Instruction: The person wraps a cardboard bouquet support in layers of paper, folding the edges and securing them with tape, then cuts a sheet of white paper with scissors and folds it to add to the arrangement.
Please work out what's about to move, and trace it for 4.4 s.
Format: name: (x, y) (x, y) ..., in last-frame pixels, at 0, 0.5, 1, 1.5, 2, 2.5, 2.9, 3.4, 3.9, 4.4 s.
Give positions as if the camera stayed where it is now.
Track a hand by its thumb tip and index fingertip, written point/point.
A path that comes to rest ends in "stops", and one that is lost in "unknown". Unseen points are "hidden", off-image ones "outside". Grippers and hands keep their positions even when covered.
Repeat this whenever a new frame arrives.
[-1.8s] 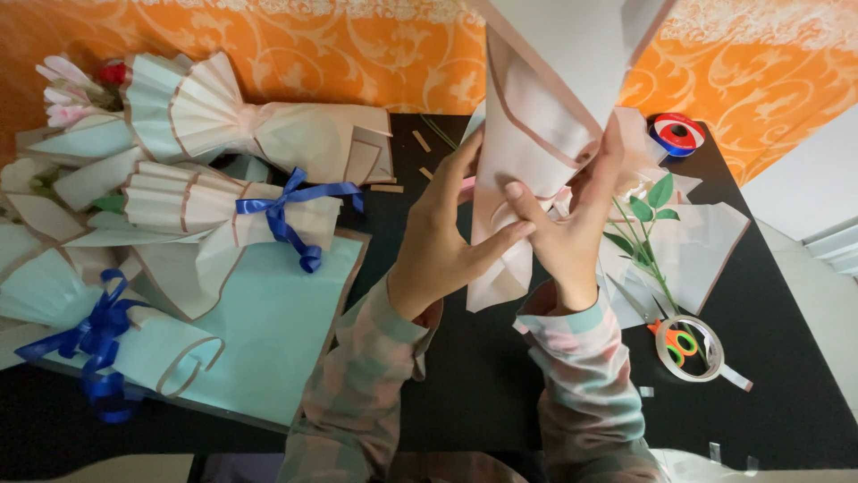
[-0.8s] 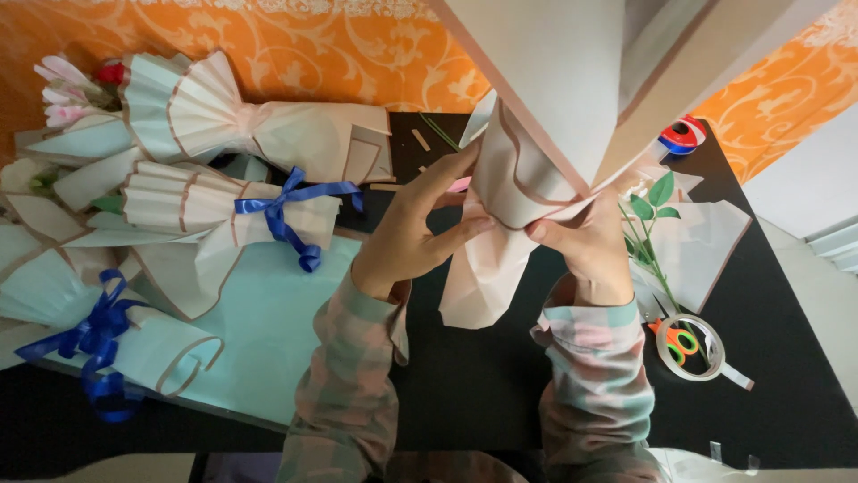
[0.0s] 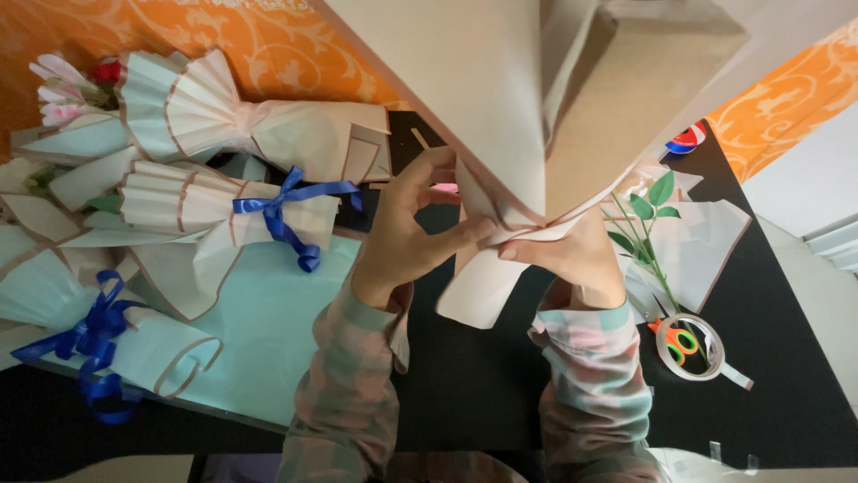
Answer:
cardboard bouquet support wrapped in pale pink paper: (550, 127) (549, 137) (525, 136) (536, 137) (519, 144) (527, 138) (524, 137) (523, 125) (538, 125) (544, 124)
left hand: (495, 233)/(479, 156) (504, 246)/(488, 163) (490, 225)/(476, 147) (499, 234)/(472, 145) (487, 237)/(464, 155) (495, 247)/(467, 164) (496, 236)/(456, 137) (485, 207)/(444, 126) (484, 204)/(467, 135) (477, 209)/(467, 139)
right hand: (503, 255)/(527, 175) (491, 270)/(507, 210) (551, 277)/(533, 169) (545, 243)/(518, 151) (578, 238)/(518, 162) (554, 243)/(520, 203) (528, 238)/(500, 180) (528, 223)/(534, 140) (527, 220)/(552, 147) (532, 229)/(535, 168)

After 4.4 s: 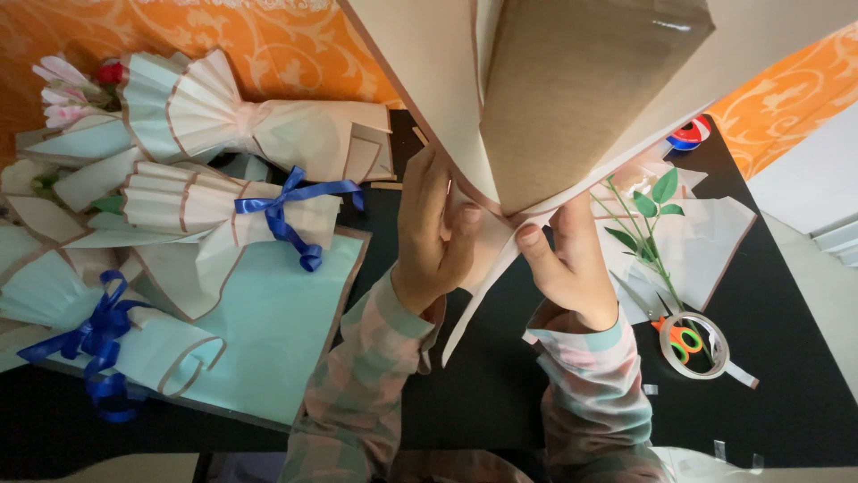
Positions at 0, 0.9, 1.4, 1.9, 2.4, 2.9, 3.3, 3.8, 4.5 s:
cardboard bouquet support wrapped in pale pink paper: (543, 121) (543, 121) (540, 121) (545, 122) (554, 122) (550, 122) (550, 123) (553, 123) (621, 123)
left hand: (476, 207)/(465, 136) (520, 238)/(467, 127) (524, 235)/(469, 122) (524, 234)/(473, 129) (498, 267)/(478, 150) (511, 231)/(483, 136) (508, 237)/(477, 143) (512, 234)/(477, 142) (533, 346)/(514, 214)
right hand: (532, 227)/(534, 165) (545, 218)/(541, 154) (538, 228)/(546, 170) (521, 233)/(539, 163) (532, 226)/(527, 214) (523, 228)/(519, 184) (521, 231)/(524, 189) (520, 221)/(545, 151) (567, 205)/(629, 124)

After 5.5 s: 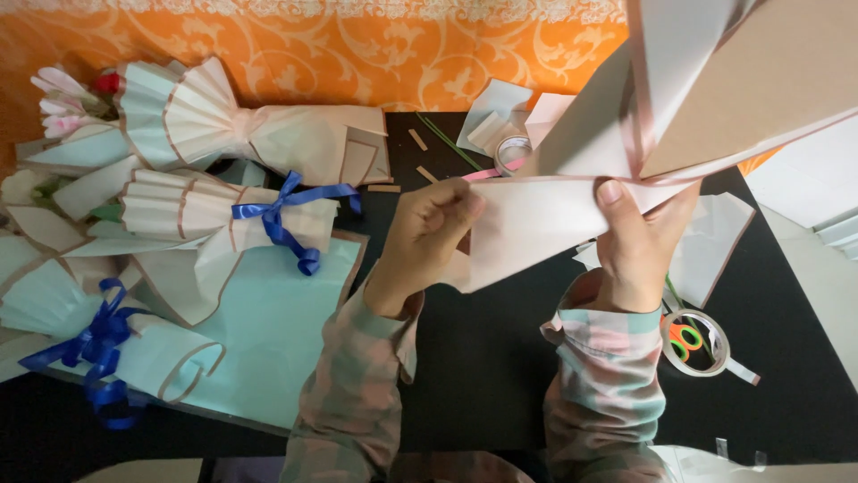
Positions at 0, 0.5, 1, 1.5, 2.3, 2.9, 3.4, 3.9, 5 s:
cardboard bouquet support wrapped in pale pink paper: (657, 127) (638, 128) (597, 127) (589, 123) (553, 124) (573, 128) (632, 138) (631, 137) (507, 107)
left hand: (483, 203)/(495, 213) (484, 194)/(484, 208) (496, 227)/(500, 155) (515, 241)/(486, 137) (532, 229)/(479, 173) (549, 261)/(536, 198) (562, 275)/(566, 240) (550, 252)/(560, 211) (488, 194)/(458, 136)
right hand: (602, 180)/(681, 114) (583, 190)/(662, 110) (557, 208)/(621, 125) (559, 214)/(599, 132) (577, 190)/(549, 128) (558, 215)/(553, 159) (546, 222)/(531, 164) (554, 197)/(526, 142) (472, 203)/(565, 126)

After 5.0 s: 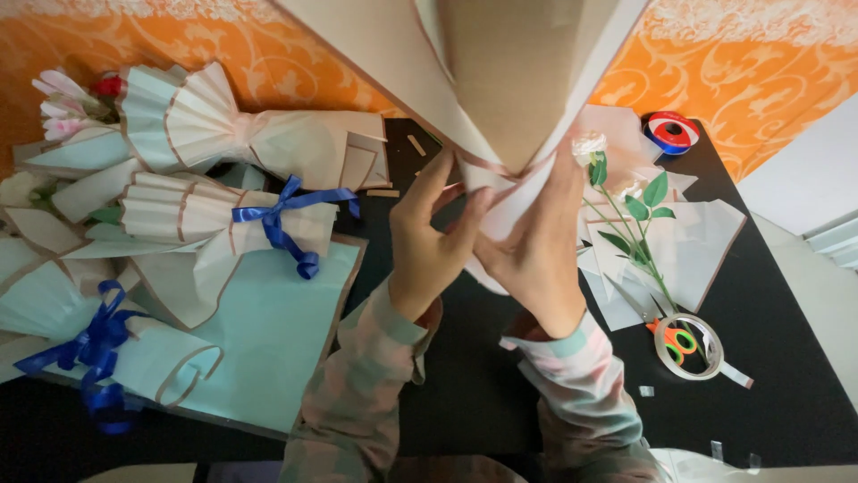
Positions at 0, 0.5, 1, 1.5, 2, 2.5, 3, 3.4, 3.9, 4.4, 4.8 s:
cardboard bouquet support wrapped in pale pink paper: (507, 114) (516, 115) (552, 111) (597, 131) (565, 113) (499, 112) (498, 117) (498, 117) (476, 117) (468, 124) (459, 137)
left hand: (488, 198)/(459, 141) (482, 196)/(453, 142) (531, 215)/(541, 200) (582, 251)/(612, 220) (534, 225)/(574, 192) (469, 179)/(436, 127) (482, 189)/(433, 133) (482, 200)/(424, 138) (479, 199)/(415, 114) (469, 212)/(439, 153) (456, 227)/(430, 151)
right hand: (472, 206)/(563, 133) (522, 203)/(549, 127) (543, 195)/(550, 142) (540, 191)/(542, 146) (542, 178)/(538, 138) (559, 188)/(529, 119) (549, 188)/(527, 137) (536, 192)/(534, 144) (511, 201)/(526, 152) (543, 187)/(524, 189) (584, 187)/(562, 209)

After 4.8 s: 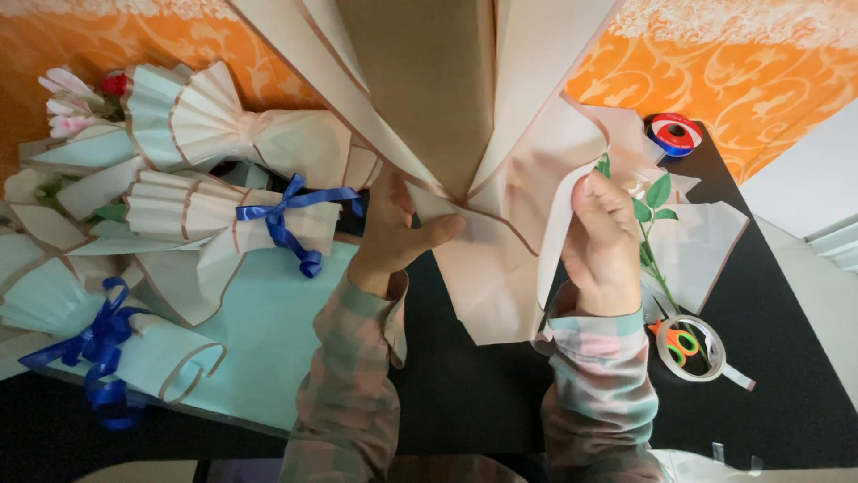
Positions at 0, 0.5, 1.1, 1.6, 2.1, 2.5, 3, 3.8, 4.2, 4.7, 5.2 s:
cardboard bouquet support wrapped in pale pink paper: (463, 134) (456, 129) (447, 130) (446, 128) (447, 127) (457, 130) (456, 130) (474, 135) (435, 127) (410, 127) (400, 123)
left hand: (459, 223)/(434, 148) (453, 212)/(417, 139) (460, 239)/(417, 157) (459, 241)/(413, 152) (467, 237)/(439, 165) (483, 238)/(468, 182) (477, 244)/(462, 195) (462, 273)/(462, 216) (470, 243)/(426, 178) (440, 204)/(436, 187) (492, 206)/(430, 171)
right hand: (586, 184)/(564, 206) (740, 219)/(691, 157) (517, 228)/(523, 233) (511, 224)/(516, 225) (508, 223)/(514, 221) (505, 213)/(512, 211) (504, 215)/(516, 211) (484, 250)/(617, 163) (524, 225)/(610, 171) (556, 253)/(578, 229) (502, 252)/(521, 258)

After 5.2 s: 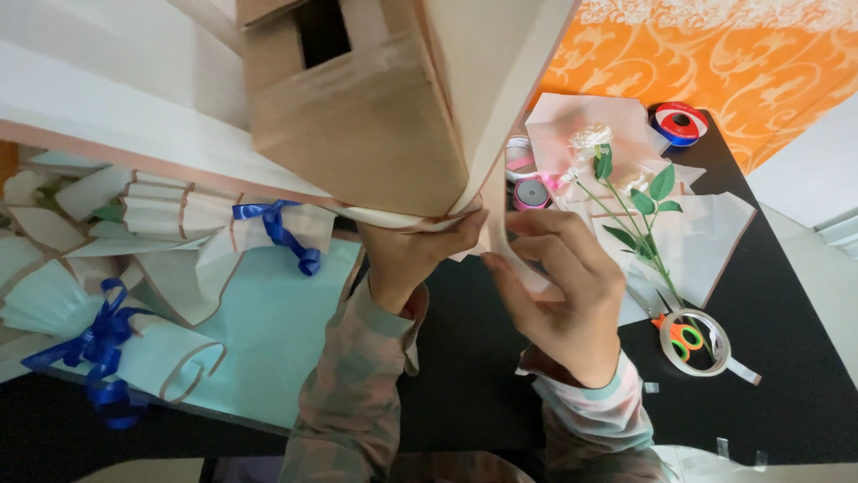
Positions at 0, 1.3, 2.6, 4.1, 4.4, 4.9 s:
cardboard bouquet support wrapped in pale pink paper: (389, 121) (399, 132) (557, 127) (710, 133) (689, 116) (596, 119)
left hand: (486, 204)/(422, 169) (479, 216)/(444, 183) (504, 329)/(456, 131) (529, 217)/(520, 219) (529, 217)/(518, 190) (477, 184)/(485, 173)
right hand: (494, 252)/(514, 258) (487, 260)/(496, 241) (485, 229)/(515, 168) (678, 116)/(759, 116) (624, 134)/(717, 108) (528, 187)/(585, 116)

